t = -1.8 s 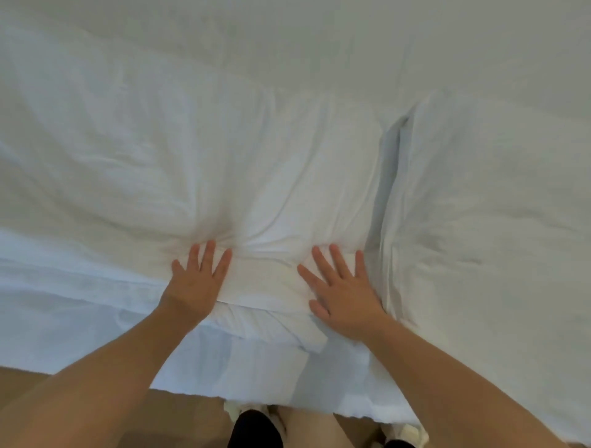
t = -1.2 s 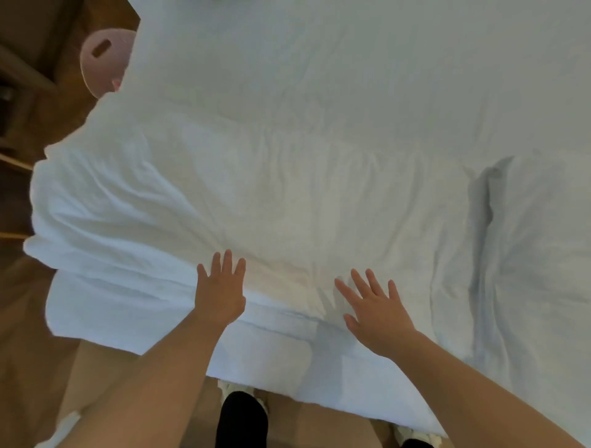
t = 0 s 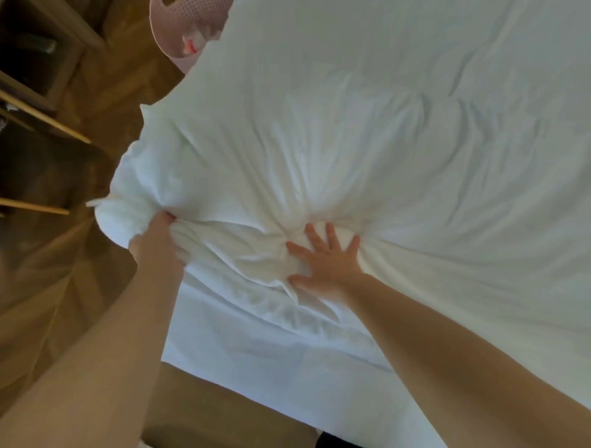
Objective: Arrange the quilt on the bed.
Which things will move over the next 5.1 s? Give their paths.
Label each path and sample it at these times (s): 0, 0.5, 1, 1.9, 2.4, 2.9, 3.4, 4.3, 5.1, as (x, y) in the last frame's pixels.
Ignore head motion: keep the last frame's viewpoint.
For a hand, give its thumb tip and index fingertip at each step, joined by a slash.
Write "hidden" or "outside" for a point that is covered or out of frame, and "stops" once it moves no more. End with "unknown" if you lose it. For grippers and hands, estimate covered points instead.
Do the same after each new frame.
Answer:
white quilt: (388, 231) outside outside outside outside outside outside outside outside
left hand: (173, 210)/(164, 217) outside outside outside outside (511, 250)/(420, 244) outside unknown
right hand: (288, 273)/(289, 237) outside outside outside outside outside outside unknown

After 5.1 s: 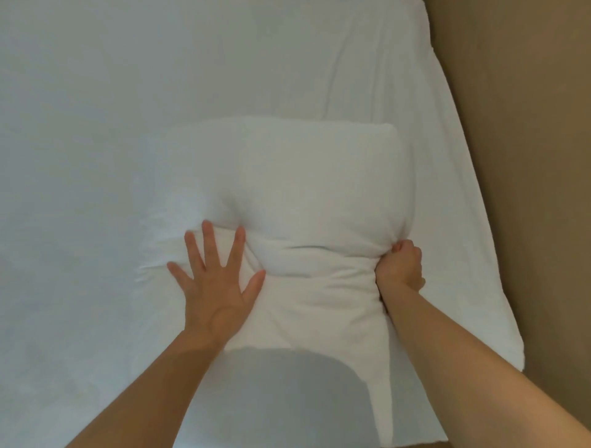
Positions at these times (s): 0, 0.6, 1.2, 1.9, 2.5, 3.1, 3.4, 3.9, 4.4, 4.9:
white quilt: (272, 277) (269, 267) (288, 251) (281, 270) (282, 280) (282, 274) (291, 270) (294, 285) (285, 281) (251, 287)
left hand: (261, 269)/(238, 230) (138, 184)/(153, 210) (229, 158)/(196, 130) (257, 218)/(247, 186) (267, 408)/(244, 338) (220, 423)/(201, 364) (179, 414)/(183, 420) (147, 447)/(164, 434) outside (138, 439)/(155, 437)
right hand: (398, 252)/(390, 251) (378, 177)/(379, 184) (349, 134)/(364, 108) (299, 207)/(302, 176) (297, 424)/(305, 350) (366, 384)/(429, 358) (411, 390)/(408, 407) (447, 409)/(458, 414) (436, 397)/(470, 413) (195, 270)/(187, 241)

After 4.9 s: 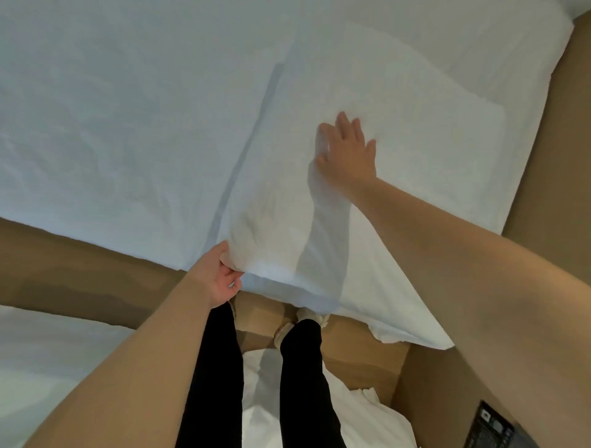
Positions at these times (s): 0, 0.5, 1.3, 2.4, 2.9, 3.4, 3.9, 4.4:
white quilt: (365, 185) (330, 173) (335, 173) (344, 194) (374, 186) (553, 141) (537, 165) (516, 155)
left hand: (238, 245)/(245, 250) (239, 227)/(244, 232) (229, 237)/(219, 255) (303, 147)/(256, 138) (334, 127)/(273, 118) (512, 83)/(439, 73) (519, 155)/(516, 118) (556, 123)/(571, 94)
right hand: (327, 153)/(326, 128) (323, 55)/(323, 37) (325, 26)/(334, 17) (396, 206)/(410, 217) unknown

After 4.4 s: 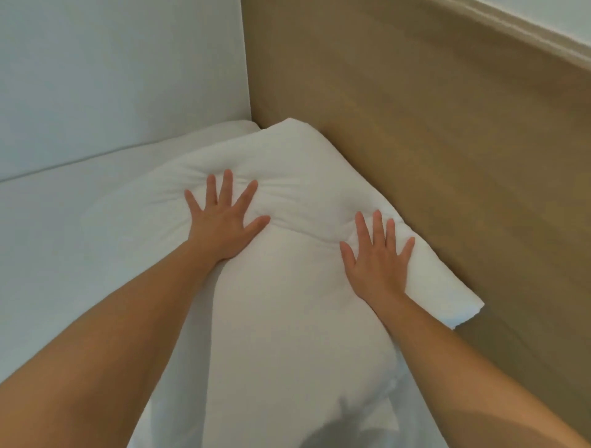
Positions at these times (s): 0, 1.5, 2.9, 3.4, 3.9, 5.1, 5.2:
white quilt: (282, 263) (279, 392) (261, 371) (243, 308) (217, 264) (229, 319) (227, 332)
left hand: (267, 215)/(253, 181) outside/(188, 438) (124, 404)/(158, 363) unknown
right hand: (347, 242)/(363, 215) outside/(285, 421) (223, 415)/(239, 344) (141, 265)/(141, 225) (132, 238)/(132, 205) (140, 277)/(144, 236) (148, 289)/(151, 247)

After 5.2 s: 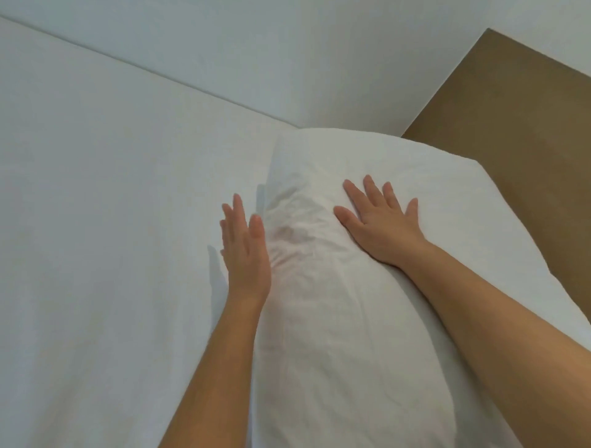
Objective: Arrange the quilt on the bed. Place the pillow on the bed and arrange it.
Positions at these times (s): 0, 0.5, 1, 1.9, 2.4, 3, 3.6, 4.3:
white quilt: (397, 282) (401, 286) (403, 282) (414, 283) stops
left hand: (257, 213)/(240, 200) (314, 282)/(290, 253) (336, 237)/(312, 211) outside unknown
right hand: (338, 206)/(347, 180) (350, 235)/(359, 202) (375, 231)/(388, 202) outside unknown

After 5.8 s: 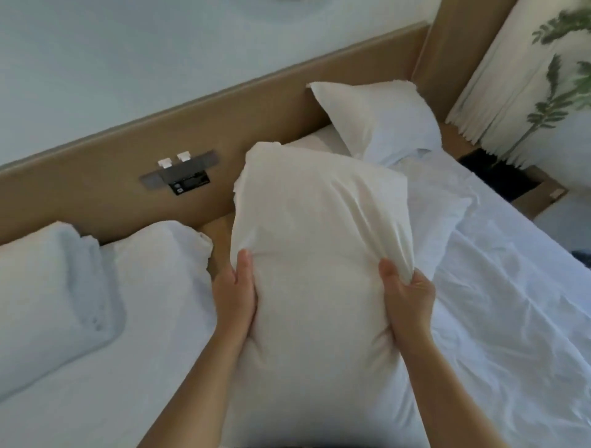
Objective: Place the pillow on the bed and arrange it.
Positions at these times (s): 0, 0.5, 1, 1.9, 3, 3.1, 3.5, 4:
white pillow: (323, 296) (73, 289) outside outside outside outside outside outside
left hand: (242, 246)/(254, 250) outside/(13, 317) outside outside outside outside (39, 278)/(15, 288) (51, 252)/(37, 262)
right hand: (385, 261)/(383, 273) (135, 219)/(143, 222) outside/(5, 191) outside (3, 262)/outside (3, 259)/outside (57, 242)/(45, 237) (125, 208)/(125, 193)

